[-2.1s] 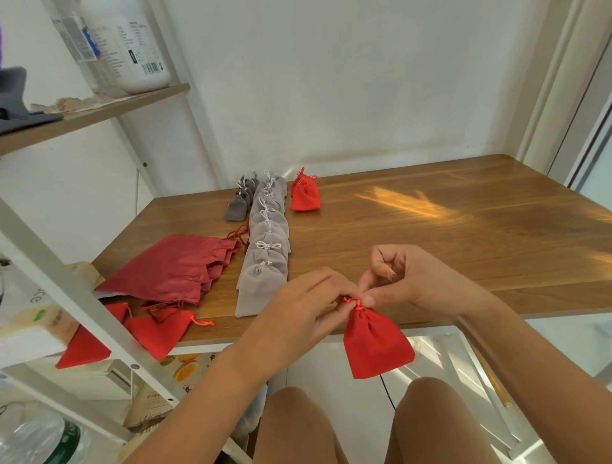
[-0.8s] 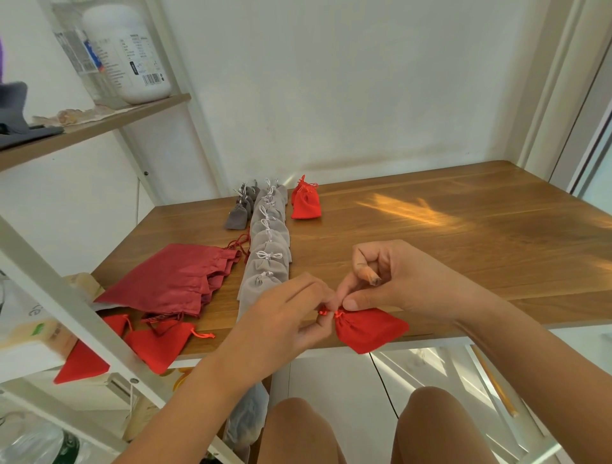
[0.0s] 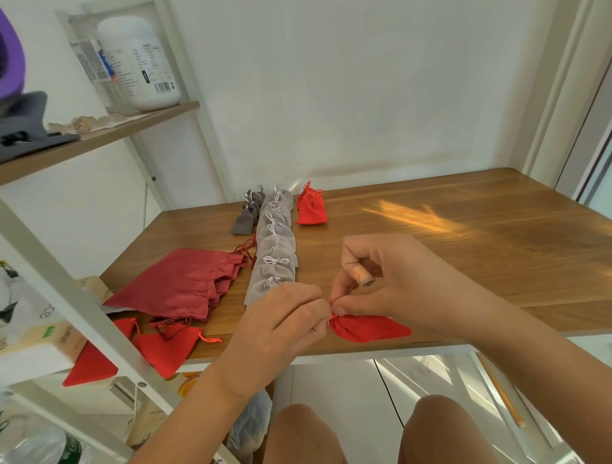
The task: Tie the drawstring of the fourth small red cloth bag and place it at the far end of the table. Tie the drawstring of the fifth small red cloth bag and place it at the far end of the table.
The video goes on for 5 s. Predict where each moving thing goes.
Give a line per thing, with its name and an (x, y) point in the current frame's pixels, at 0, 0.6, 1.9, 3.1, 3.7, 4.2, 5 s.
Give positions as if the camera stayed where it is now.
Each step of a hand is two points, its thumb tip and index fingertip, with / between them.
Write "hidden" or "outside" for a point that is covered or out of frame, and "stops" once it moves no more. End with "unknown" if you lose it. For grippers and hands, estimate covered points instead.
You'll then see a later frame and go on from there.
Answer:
small red drawstring bag: (367, 328) (380, 340) (332, 288) (314, 227) stops
small red drawstring bag: (168, 347) (168, 347) (168, 347) (168, 347) (168, 347) (154, 357) (321, 306)
left hand: (327, 302)/(329, 302) (338, 306)/(344, 297) (350, 295)/(346, 276) (307, 221)/(292, 202) (250, 262)/(231, 276) (201, 330)/(205, 324) (307, 279)/(311, 265)
right hand: (339, 309)/(367, 282) (359, 305)/(374, 280) (357, 279)/(374, 265) (355, 242)/(352, 230) (342, 259)/(341, 244) (341, 273)/(334, 259) (337, 268)/(318, 278)

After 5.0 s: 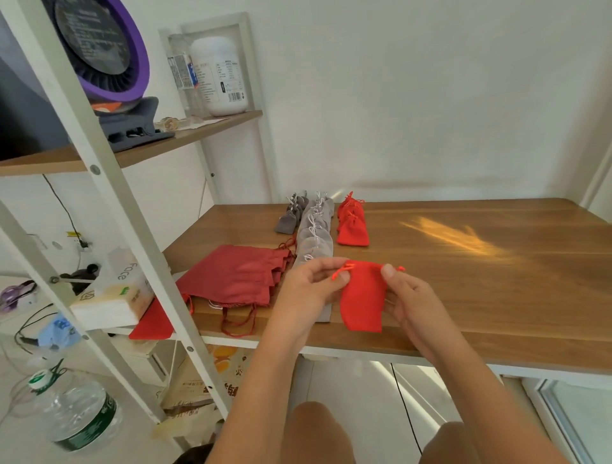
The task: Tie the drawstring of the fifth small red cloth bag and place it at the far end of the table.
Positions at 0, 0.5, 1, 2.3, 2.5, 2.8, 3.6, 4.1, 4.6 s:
small red drawstring bag: (362, 297) (378, 319) (371, 312) (377, 323) (378, 322) (377, 320) (370, 305) (376, 308) (379, 311)
left hand: (348, 275)/(353, 264) (353, 285)/(360, 280) (322, 275)/(328, 280) (376, 303)/(384, 323) (377, 298)/(388, 315) (373, 294)/(383, 312) (374, 310)/(381, 310) (375, 320)/(375, 309) (378, 304)/(383, 299)
right hand: (379, 268)/(358, 276) (384, 286)/(370, 286) (428, 274)/(416, 272) (370, 296)/(364, 287) (372, 290)/(367, 287) (375, 309)/(375, 293) (369, 321)/(367, 312) (379, 329)/(382, 323) (385, 293)/(385, 320)

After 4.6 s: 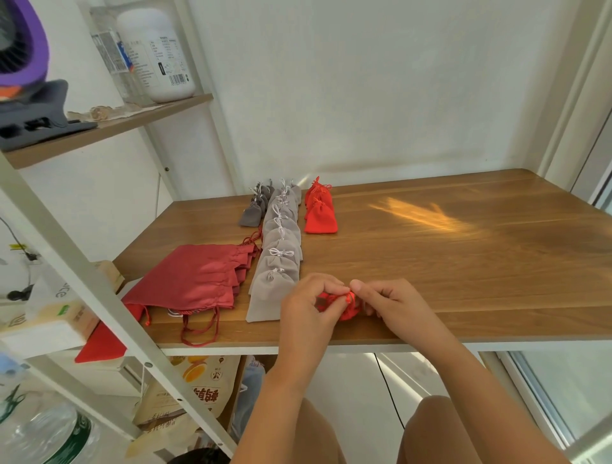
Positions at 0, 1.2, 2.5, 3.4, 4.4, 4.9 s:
small red drawstring bag: (342, 306) (343, 295) (356, 307) (349, 313) (358, 316) (366, 316)
left hand: (346, 295)/(349, 290) (341, 311)/(339, 321) (342, 297)/(351, 304) (339, 308)/(334, 297) (338, 302)/(337, 303) (347, 297)/(347, 291)
right hand: (351, 283)/(352, 312) (371, 272)/(363, 287) (358, 290)/(351, 289) (361, 305)/(361, 308) (347, 304)/(338, 299) (347, 300)/(360, 292)

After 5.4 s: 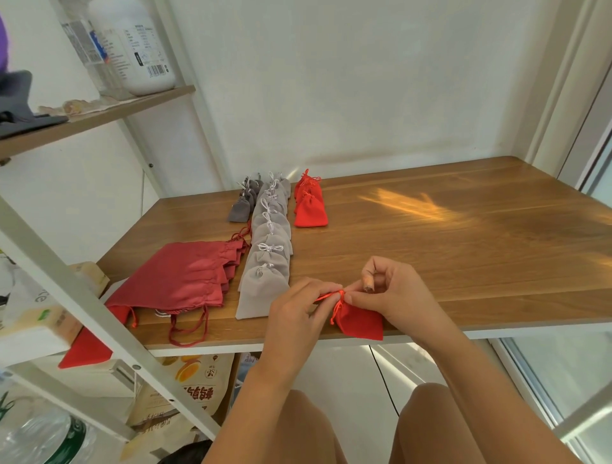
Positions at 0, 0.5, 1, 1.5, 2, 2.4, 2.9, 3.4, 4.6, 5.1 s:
left hand: (339, 292)/(340, 284) (336, 307)/(338, 311) (340, 308)/(341, 315) (333, 296)/(331, 306) (338, 289)/(344, 296) (347, 309)/(347, 320) (349, 296)/(342, 320) (341, 288)/(346, 302) (348, 288)/(347, 295) (355, 294)/(354, 300)
right hand: (346, 298)/(368, 289) (357, 302)/(365, 290) (353, 298)/(338, 293) (350, 294)/(339, 294) (350, 302)/(348, 299) (351, 299)/(344, 296) (353, 297)/(339, 288) (349, 300)/(351, 297) (344, 304)/(350, 286) (354, 294)/(351, 281)

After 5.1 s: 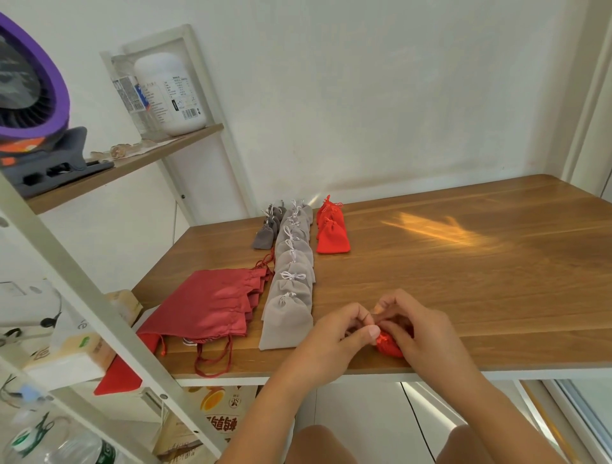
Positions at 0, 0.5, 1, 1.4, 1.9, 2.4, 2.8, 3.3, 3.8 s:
small red drawstring bag: (388, 343) (385, 347) (383, 340) (382, 328) (379, 335) (374, 335) (373, 328) (369, 323) (369, 317)
left hand: (379, 327)/(379, 333) (374, 316)/(372, 318) (379, 334)/(373, 330) (381, 332)/(376, 335) (388, 335)/(373, 348) (380, 321)/(374, 345) (375, 324)/(370, 346) (365, 328)/(373, 337) (369, 325)/(372, 338)
right hand: (378, 326)/(375, 314) (372, 337)/(375, 319) (376, 330)/(371, 318) (376, 328)/(367, 323) (372, 333)/(374, 336) (368, 332)/(374, 331) (376, 329)/(374, 331) (371, 333)/(372, 332) (369, 337)/(368, 336)

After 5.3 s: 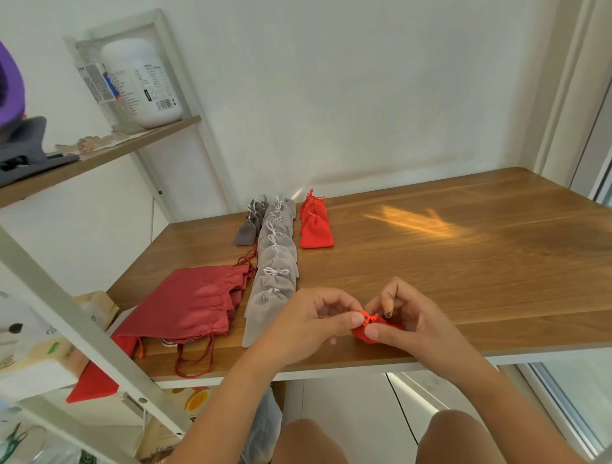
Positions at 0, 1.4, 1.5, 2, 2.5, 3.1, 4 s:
small red drawstring bag: (377, 328) (391, 341) (392, 346) (380, 366) (371, 374) (386, 379) (375, 336)
left hand: (362, 316)/(366, 317) (370, 313)/(362, 306) (373, 318)/(365, 309) (365, 323)/(367, 310) (354, 334)/(351, 321) (355, 331)/(346, 323) (349, 308)/(345, 315)
right hand: (362, 332)/(390, 317) (371, 317)/(388, 284) (374, 320)/(386, 285) (367, 332)/(384, 290) (357, 338)/(369, 295) (357, 339)/(373, 299) (360, 306)/(372, 290)

